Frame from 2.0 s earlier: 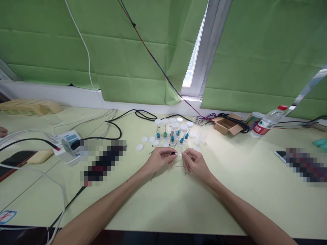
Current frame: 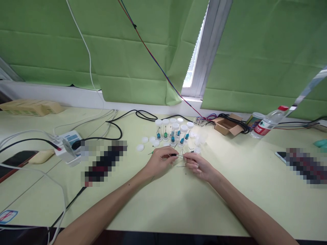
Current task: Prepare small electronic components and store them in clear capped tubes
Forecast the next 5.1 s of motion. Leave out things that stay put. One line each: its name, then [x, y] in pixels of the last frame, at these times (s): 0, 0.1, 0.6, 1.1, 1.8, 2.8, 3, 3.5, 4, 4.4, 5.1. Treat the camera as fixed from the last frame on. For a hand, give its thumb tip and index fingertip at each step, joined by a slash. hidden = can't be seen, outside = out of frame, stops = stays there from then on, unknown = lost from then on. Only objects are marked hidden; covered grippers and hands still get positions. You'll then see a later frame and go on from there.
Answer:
small black component: [174, 154] [173, 152] [171, 148] [173, 152] [177, 154] [163, 139] [164, 140] stops
long thin metal rod: [154, 177] [154, 177] [154, 177] [154, 177] [154, 177] [154, 177] [154, 177] [156, 178] [163, 176] [162, 174] [165, 169]
left hand: [178, 157]/[181, 156] [177, 155]/[179, 154] [174, 150]/[174, 146] [177, 155]/[178, 153] [179, 156]/[181, 154] [166, 140]/[165, 139] [168, 142]/[166, 141] stops
right hand: [184, 154]/[188, 159] [185, 153]/[188, 158] [184, 153]/[184, 158] [185, 153]/[185, 157] [183, 155]/[182, 157] [190, 149]/[188, 149] [170, 172]/[165, 166] [165, 183]/[159, 180] [170, 174]/[168, 172] [170, 171]/[170, 174] [173, 169]/[172, 173]

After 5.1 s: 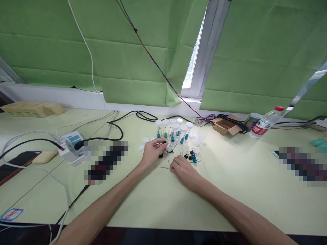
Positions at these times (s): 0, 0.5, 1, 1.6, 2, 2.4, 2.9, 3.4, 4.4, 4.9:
small black component: [165, 142] [167, 145] [168, 146] [168, 148] [170, 150] [171, 151] [171, 153] [172, 154] [173, 152] [171, 148]
long thin metal rod: [166, 168] [168, 162] [169, 166] [172, 160] [176, 154] [175, 155] [174, 157] [175, 158] [179, 154] [178, 151]
left hand: [169, 143]/[166, 143] [170, 147]/[170, 145] [170, 147]/[171, 145] [170, 149]/[173, 148] [171, 151]/[175, 151] [171, 152]/[176, 152] [171, 155]/[177, 155] [172, 155]/[177, 155] [176, 156]/[177, 153] [172, 150]/[174, 146]
right hand: [173, 168]/[172, 172] [173, 166]/[171, 166] [173, 165]/[172, 165] [178, 161]/[175, 165] [182, 158]/[178, 162] [181, 159]/[178, 163] [178, 160]/[179, 164] [177, 157]/[178, 163] [181, 154]/[181, 158] [182, 154]/[183, 158]

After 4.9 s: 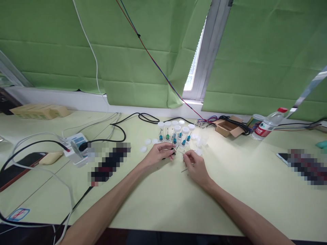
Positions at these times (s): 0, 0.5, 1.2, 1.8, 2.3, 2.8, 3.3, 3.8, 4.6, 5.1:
left hand: [174, 151]/[176, 147] [175, 155]/[177, 151] [176, 155]/[177, 152] [176, 156]/[177, 153] stops
right hand: [185, 155]/[185, 160] [184, 157]/[184, 162] [184, 157]/[184, 162] [181, 155]/[184, 162] [184, 155]/[184, 156] [187, 152]/[185, 152] [188, 152]/[185, 153] [188, 151]/[184, 155] [186, 154]/[186, 153] [186, 153]/[187, 158]

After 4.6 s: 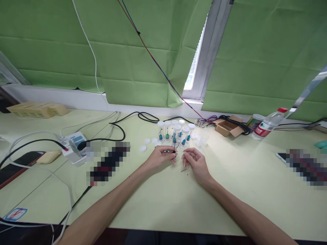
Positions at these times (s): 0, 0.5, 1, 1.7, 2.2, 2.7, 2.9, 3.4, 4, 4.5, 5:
right hand: [186, 153]/[186, 153] [186, 152]/[187, 157] [186, 152]/[187, 160] [187, 151]/[186, 154] [187, 153]/[184, 151] [187, 153]/[185, 153] [186, 153]/[184, 153] [185, 154]/[184, 155] stops

